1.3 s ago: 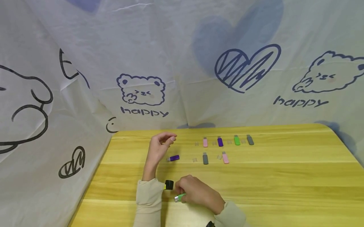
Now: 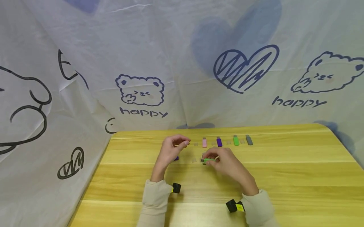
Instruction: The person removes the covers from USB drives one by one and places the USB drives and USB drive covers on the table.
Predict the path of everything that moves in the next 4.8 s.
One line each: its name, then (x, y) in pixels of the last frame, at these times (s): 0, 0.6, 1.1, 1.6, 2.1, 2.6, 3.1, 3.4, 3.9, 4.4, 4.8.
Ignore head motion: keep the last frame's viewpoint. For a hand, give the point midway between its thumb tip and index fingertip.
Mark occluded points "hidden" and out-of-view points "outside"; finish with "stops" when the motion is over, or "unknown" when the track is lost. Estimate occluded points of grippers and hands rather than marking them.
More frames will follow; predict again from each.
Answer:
green USB drive: (206, 161) (207, 153) (206, 152) (206, 152) (206, 152) (207, 152) (232, 145) (242, 148) (241, 155) stops
clear USB drive cover: (202, 161) (203, 150) (203, 149) (203, 149) (203, 150) (202, 148) (197, 143) (199, 143) (205, 147) (213, 152) (224, 153)
left hand: (188, 140) (200, 146) (201, 147) (201, 147) (201, 147) (198, 145) (195, 141) (197, 141) (203, 145) (210, 150) (221, 151)
right hand: (202, 159) (205, 150) (204, 150) (204, 150) (204, 150) (206, 151) (227, 142) (238, 142) (237, 150) (238, 152) (241, 151)

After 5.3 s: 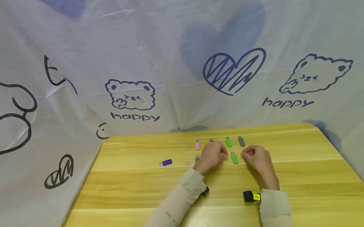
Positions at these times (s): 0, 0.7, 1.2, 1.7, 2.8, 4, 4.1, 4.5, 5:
purple USB drive: (167, 162) (167, 162) (167, 162) (167, 162) (167, 162) (168, 163) (169, 161) (180, 155) (202, 147)
clear USB drive cover: (161, 164) (161, 164) (161, 164) (161, 164) (161, 164) (163, 164) (165, 162) (174, 154) (196, 148)
left hand: (223, 153) (224, 155) (216, 148) (196, 138) (159, 135) (156, 137) (156, 137) (159, 137) (171, 136)
right hand: (238, 152) (238, 152) (237, 151) (232, 147) (180, 157) (167, 160) (168, 159) (176, 153) (197, 146)

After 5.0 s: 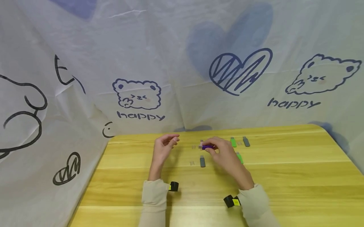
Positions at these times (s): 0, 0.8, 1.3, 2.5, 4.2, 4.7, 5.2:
purple USB drive: (207, 147) (216, 148) (214, 148) (212, 149) (257, 158) stops
clear USB drive cover: (201, 148) (211, 146) (209, 147) (207, 146) (207, 146) (222, 153) (246, 152)
left hand: (176, 136) (197, 140) (207, 144) (205, 143) (205, 145) (220, 151) (241, 149)
right hand: (201, 145) (212, 146) (211, 147) (210, 148) (251, 153) (252, 153) (256, 150)

